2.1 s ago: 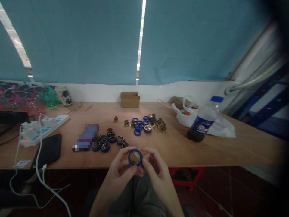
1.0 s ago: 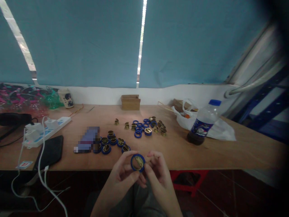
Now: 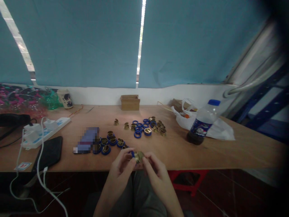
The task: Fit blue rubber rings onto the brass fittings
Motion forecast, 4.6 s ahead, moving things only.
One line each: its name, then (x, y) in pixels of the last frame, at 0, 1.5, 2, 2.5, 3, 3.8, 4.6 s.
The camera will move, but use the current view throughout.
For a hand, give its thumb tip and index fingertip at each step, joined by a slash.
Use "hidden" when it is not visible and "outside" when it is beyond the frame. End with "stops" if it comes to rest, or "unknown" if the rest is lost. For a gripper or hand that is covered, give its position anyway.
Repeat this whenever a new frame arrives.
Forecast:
blue rubber ring: (134, 156) (130, 161) (138, 162) (129, 157) (127, 155) stops
brass fitting: (139, 157) (130, 160) (134, 162) (132, 157) (130, 156) (130, 155) (128, 156)
left hand: (135, 157)/(136, 151) (135, 163)/(135, 157) (138, 168)/(135, 158) (132, 161)/(125, 152) (130, 158)/(125, 150) stops
right hand: (142, 157)/(140, 164) (143, 153)/(138, 156) (140, 160)/(136, 162) (142, 151)/(139, 153) (142, 136)/(143, 133) (144, 139)/(144, 137) (153, 146)/(152, 146)

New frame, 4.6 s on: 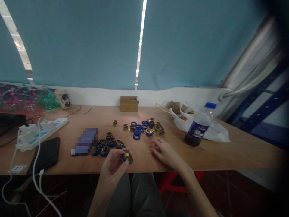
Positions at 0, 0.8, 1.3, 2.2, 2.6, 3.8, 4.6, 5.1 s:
blue rubber ring: (126, 157) (130, 162) (135, 169) (146, 183) (148, 187) (147, 184) (151, 189) (153, 192)
brass fitting: (128, 157) (130, 161) (134, 168) (142, 183) (144, 186) (147, 180) (151, 186) (153, 189)
right hand: (153, 148)/(151, 148) (153, 173)/(146, 163) (155, 175)/(150, 173) (158, 192)/(158, 196) (154, 196)/(155, 200) (151, 200)/(151, 210) (157, 201)/outside (160, 201)/outside

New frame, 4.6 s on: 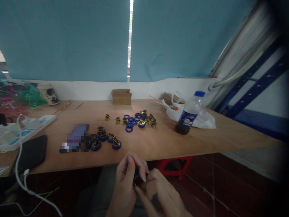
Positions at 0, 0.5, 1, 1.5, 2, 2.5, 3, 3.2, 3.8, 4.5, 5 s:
blue rubber ring: (137, 178) (140, 180) (140, 181) (138, 180) (145, 169) (144, 172) (134, 161) (123, 156) (122, 147) stops
brass fitting: (137, 175) (140, 177) (140, 178) (138, 178) (147, 169) (146, 175) (131, 162) (122, 157) (122, 145) stops
blue rubber ring: (129, 129) (129, 129) (129, 129) (129, 129) (129, 129) (129, 129) (129, 129) (129, 129) (129, 129) (125, 137) (116, 157)
left hand: (132, 154)/(142, 174) (134, 156)/(143, 174) (135, 157)/(144, 175) (134, 157)/(142, 176) (140, 158)/(148, 157) (141, 162)/(147, 154) (137, 167)/(136, 153) (128, 159)/(125, 147) (120, 150)/(118, 143) (122, 152)/(121, 144) (119, 157)/(118, 148)
right hand: (143, 188)/(145, 207) (146, 188)/(149, 210) (151, 187)/(146, 204) (147, 190)/(143, 209) (147, 170)/(154, 173) (147, 166)/(150, 163) (143, 162)/(143, 160) (144, 157)/(145, 160) (147, 132)/(145, 131) (128, 137)/(129, 141) (124, 129)/(125, 128)

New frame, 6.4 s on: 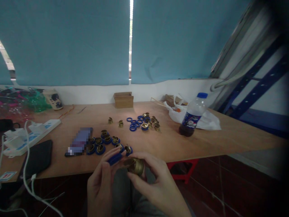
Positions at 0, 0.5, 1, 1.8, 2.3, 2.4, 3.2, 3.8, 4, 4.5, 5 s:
blue rubber ring: (115, 159) (128, 162) (134, 164) (129, 163) (131, 163) (131, 163) (132, 169) (134, 171) (132, 170) (136, 168) (135, 166)
brass fitting: (135, 167) (134, 164) (133, 164) (129, 165) (132, 167) (132, 167) (134, 173) (135, 173) (132, 171) (136, 168) (135, 165)
left hand: (108, 160)/(118, 152) (129, 165)/(126, 152) (138, 168)/(130, 151) (132, 172)/(129, 151) (127, 170)/(131, 156) (127, 170)/(132, 156) (128, 172)/(134, 167) (132, 167)/(137, 172) (130, 165)/(135, 171) (133, 167)/(137, 157) (136, 172)/(136, 156)
right hand: (130, 173)/(126, 161) (130, 171)/(126, 155) (134, 172)/(134, 152) (136, 162)/(132, 152) (139, 162)/(134, 151) (139, 164)/(132, 154) (139, 165)/(132, 166) (139, 161)/(134, 164) (140, 163)/(134, 157) (144, 162)/(138, 152) (142, 166)/(135, 157)

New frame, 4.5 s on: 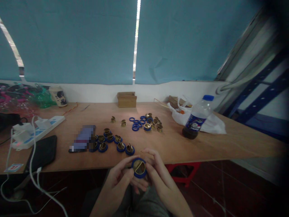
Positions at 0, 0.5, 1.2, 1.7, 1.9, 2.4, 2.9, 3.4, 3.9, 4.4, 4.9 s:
blue rubber ring: (139, 168) (138, 165) (136, 164) (130, 166) (127, 162) (124, 160) (126, 162) (123, 161) (123, 162) (121, 163) (120, 163)
brass fitting: (140, 168) (139, 165) (136, 167) (130, 163) (127, 160) (124, 159) (126, 161) (123, 159) (123, 160) (121, 161) (121, 162)
left hand: (137, 167)/(140, 157) (139, 172)/(139, 156) (133, 167)/(138, 159) (132, 166)/(134, 153) (132, 167)/(127, 149) (128, 165)/(123, 148) (130, 166)/(127, 150) (126, 164)/(123, 149) (126, 165)/(123, 150) (125, 166)/(124, 151) (124, 166)/(122, 152)
right hand: (147, 163)/(141, 152) (145, 166)/(138, 157) (142, 165)/(140, 172) (139, 168)/(133, 168) (141, 157)/(137, 151) (131, 121)/(131, 118) (133, 123)/(133, 120) unknown

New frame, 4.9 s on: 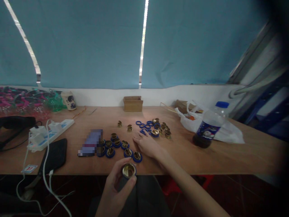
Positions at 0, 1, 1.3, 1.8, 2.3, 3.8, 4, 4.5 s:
blue rubber ring: (129, 172) (135, 178) (142, 188) (136, 189) (140, 194) (150, 192) (150, 192) (156, 198)
brass fitting: (129, 171) (135, 175) (143, 185) (137, 187) (141, 192) (151, 191) (151, 192) (154, 198)
left hand: (132, 175)/(130, 161) (138, 178)/(140, 168) (152, 187)/(151, 183) (148, 181)/(148, 194) (152, 185)/(153, 198) (154, 204)/(157, 179) (155, 205)/(158, 180) (162, 216)/(160, 190)
right hand: (138, 143)/(133, 141) (163, 178)/(158, 169) (156, 182)/(157, 172) (156, 192)/(156, 184) (156, 198)/(152, 200) (166, 188)/(166, 196) (167, 189)/(166, 198) (166, 193)/(166, 201)

